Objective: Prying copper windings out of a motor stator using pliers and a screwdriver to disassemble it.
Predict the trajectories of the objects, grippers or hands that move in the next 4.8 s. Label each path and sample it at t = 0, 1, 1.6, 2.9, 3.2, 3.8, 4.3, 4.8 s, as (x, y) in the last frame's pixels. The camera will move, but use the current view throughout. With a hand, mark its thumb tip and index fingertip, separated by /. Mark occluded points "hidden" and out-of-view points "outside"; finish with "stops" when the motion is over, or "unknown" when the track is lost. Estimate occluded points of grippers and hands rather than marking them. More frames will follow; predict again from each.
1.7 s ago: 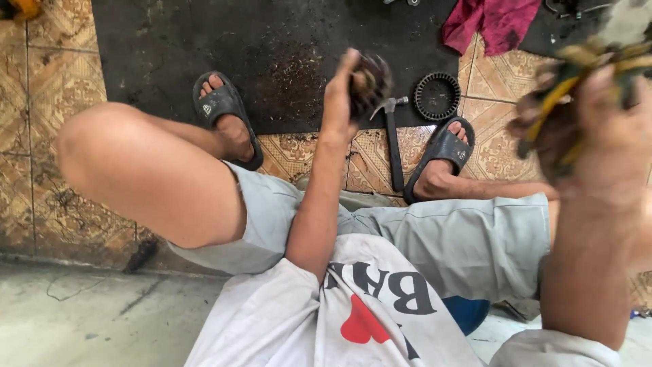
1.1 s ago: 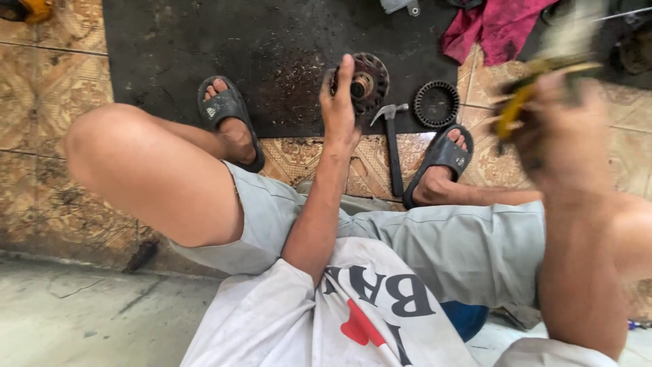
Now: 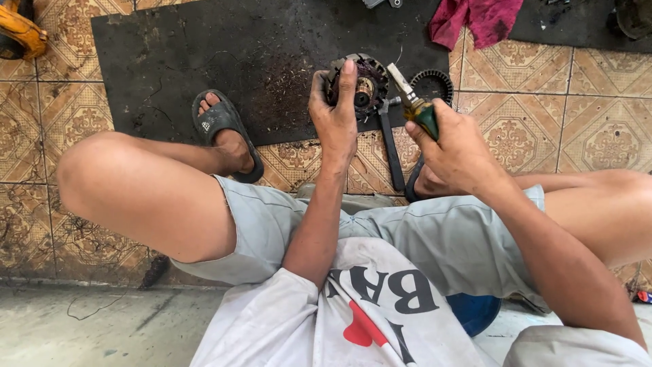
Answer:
round motor core with copper windings: (360, 84) (332, 89) (334, 82) (351, 89) (400, 118) (347, 95) (326, 83) (358, 98)
green and yellow pliers: (416, 105) (450, 86) (409, 110) (403, 111) (436, 86) (426, 128) (434, 141) (462, 110)
left hand: (348, 69)/(350, 77) (308, 63)/(338, 58) (315, 69)/(315, 61) (322, 96)/(325, 85) (404, 115)/(396, 110) (363, 84)/(355, 86) (330, 72)/(332, 75) (328, 54)/(344, 65)
right hand: (409, 123)/(431, 129) (443, 101)/(445, 110) (405, 131)/(426, 136) (401, 130)/(411, 131) (425, 115)/(436, 109) (422, 147)/(425, 141) (435, 165)/(436, 159) (458, 131)/(463, 140)

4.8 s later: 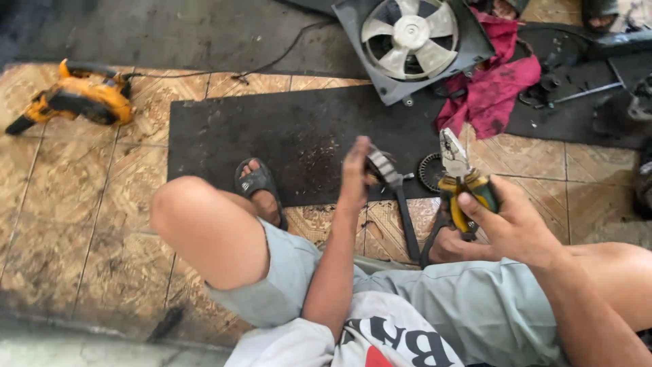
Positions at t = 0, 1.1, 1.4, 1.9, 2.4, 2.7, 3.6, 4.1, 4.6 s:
round motor core with copper windings: (381, 168) (416, 142) (416, 142) (376, 159) (379, 160) (362, 153) (383, 155) (405, 157) (407, 160)
green and yellow pliers: (464, 181) (506, 77) (551, 98) (539, 115) (456, 163) (422, 198) (428, 174) (428, 171) (432, 164)
left hand: (357, 138)/(369, 147) outside (434, 195)/(395, 163) (402, 165)/(384, 142) (363, 142)/(351, 153) (356, 154)/(348, 156) (381, 156)/(348, 140) (400, 164)/(364, 144) (403, 170)/(369, 141)
right hand: (462, 197)/(468, 206) (497, 80)/(497, 84) (530, 111)/(514, 98) (536, 127)/(527, 118) (457, 179)/(462, 180) (427, 215)/(440, 207) (430, 195)/(448, 191) (429, 192)/(445, 188) (435, 185)/(449, 176)

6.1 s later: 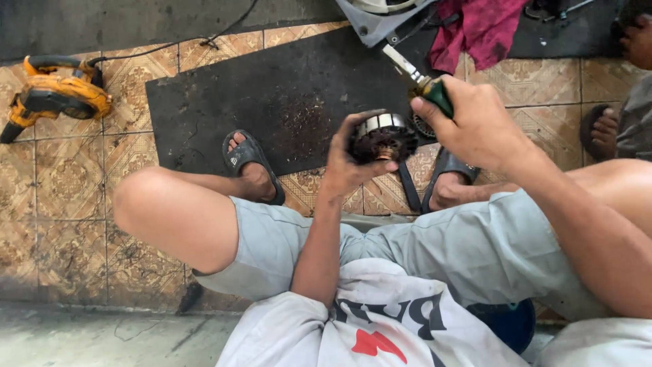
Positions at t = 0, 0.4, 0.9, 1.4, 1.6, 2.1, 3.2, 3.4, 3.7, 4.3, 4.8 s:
round motor core with copper windings: (382, 140) (356, 121) (385, 170) (334, 113) (332, 110) (328, 113) (358, 118) (358, 119) (366, 123) (323, 116) (329, 116)
green and yellow pliers: (424, 86) (421, 119) (491, 49) (470, 57) (426, 119) (423, 132) (413, 113) (412, 110) (411, 108) (429, 133) (416, 188)
left hand: (400, 169)/(374, 113) (369, 125)/(346, 107) (381, 196)/(387, 147) (328, 108)/(317, 105) (331, 106)/(300, 113) (347, 104)/(315, 108) (380, 118)/(344, 112) (379, 120)/(343, 113) (391, 134)/(349, 115) (316, 122)/(306, 103) (304, 120)/(325, 95)
right hand: (412, 109)/(435, 114) (418, 137)/(433, 139) (484, 33)/(494, 65) (457, 83)/(475, 92) (430, 137)/(451, 135) (426, 147)/(445, 152) (408, 135)/(435, 130) (405, 131)/(434, 132) (403, 124)/(433, 129) (431, 151)/(458, 150) (428, 202)/(446, 192)

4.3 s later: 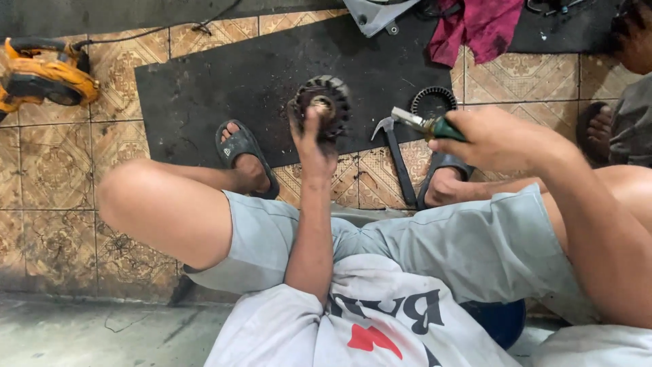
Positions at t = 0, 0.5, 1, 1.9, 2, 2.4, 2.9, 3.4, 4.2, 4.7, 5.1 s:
round motor core with copper windings: (322, 107) (328, 106) (320, 120) (336, 131) (346, 144) (362, 129) (366, 129) (339, 104) (335, 107) (346, 110) (324, 108)
green and yellow pliers: (431, 126) (415, 183) (393, 136) (392, 132) (399, 118) (407, 133) (429, 109) (456, 99) (406, 121) (413, 118) (418, 105)
left hand: (314, 113)/(304, 93) (303, 111)/(324, 84) (291, 128)/(316, 105) (327, 150)/(308, 107) (341, 172)/(339, 117) (382, 152)/(366, 113) (380, 152)/(366, 109) (332, 109)/(333, 89) (345, 116)/(319, 94) (356, 122)/(331, 96) (323, 114)/(303, 95)
right hand: (432, 145)/(459, 144) (427, 198)/(446, 187) (401, 150)/(412, 163) (394, 155)/(411, 158) (392, 143)/(411, 143) (410, 157)/(433, 150) (425, 125)/(453, 139) (450, 118)/(463, 132) (408, 144)/(418, 128) (409, 138)/(437, 141) (414, 132)/(434, 125)

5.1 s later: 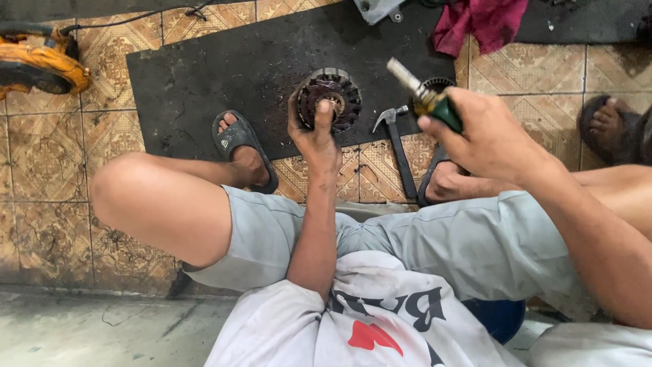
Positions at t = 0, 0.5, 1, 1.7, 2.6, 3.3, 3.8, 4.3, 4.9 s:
round motor core with copper windings: (329, 100) (343, 103) (353, 110) (339, 104) (350, 110) (348, 107) (389, 125) (346, 103) (329, 111)
green and yellow pliers: (428, 98) (415, 113) (429, 91) (464, 83) (418, 114) (417, 118) (435, 102) (484, 76) (434, 97)
left hand: (328, 107)/(307, 86) (353, 109)/(326, 86) (355, 125)/(337, 91) (330, 98)/(335, 85) (356, 112)/(340, 94) (352, 116)/(331, 93) (406, 149)/(387, 110) (343, 98)/(337, 86) (338, 92)/(317, 90)
right hand: (423, 127)/(444, 119) (413, 133)/(434, 132) (420, 118)/(446, 120) (450, 106)/(466, 110) (420, 138)/(451, 136) (414, 138)/(438, 145) (432, 126)/(457, 132) (469, 95)/(491, 112) (429, 123)/(456, 126)

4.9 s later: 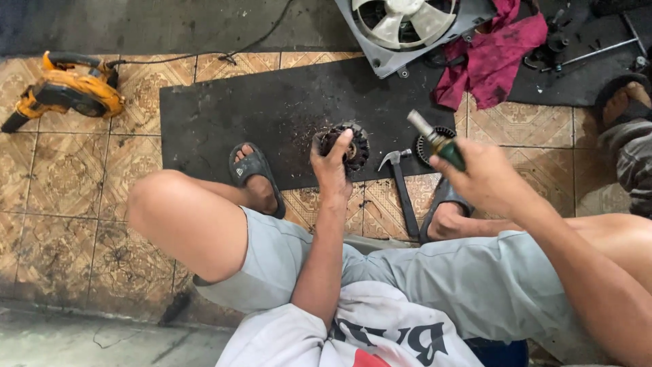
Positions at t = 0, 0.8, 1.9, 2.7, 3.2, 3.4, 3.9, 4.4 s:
round motor core with copper windings: (344, 148) (356, 147) (365, 161) (356, 165) (346, 181) (357, 199) (382, 172) (373, 170)
green and yellow pliers: (438, 142) (413, 158) (415, 161) (403, 172) (394, 206) (411, 185) (425, 160) (427, 166)
left hand: (354, 133)/(334, 130) (367, 140)/(346, 134) (372, 161)/(362, 145) (336, 146)/(349, 136) (323, 171)/(355, 167) (345, 190)/(367, 176) (389, 170)/(382, 160) (382, 163)/(379, 152)
right hand: (434, 164)/(457, 168) (410, 177)/(429, 179) (411, 182)/(434, 183) (403, 193)/(404, 170) (392, 209)/(402, 223) (415, 198)/(411, 209) (424, 181)/(439, 185) (425, 190)/(434, 171)

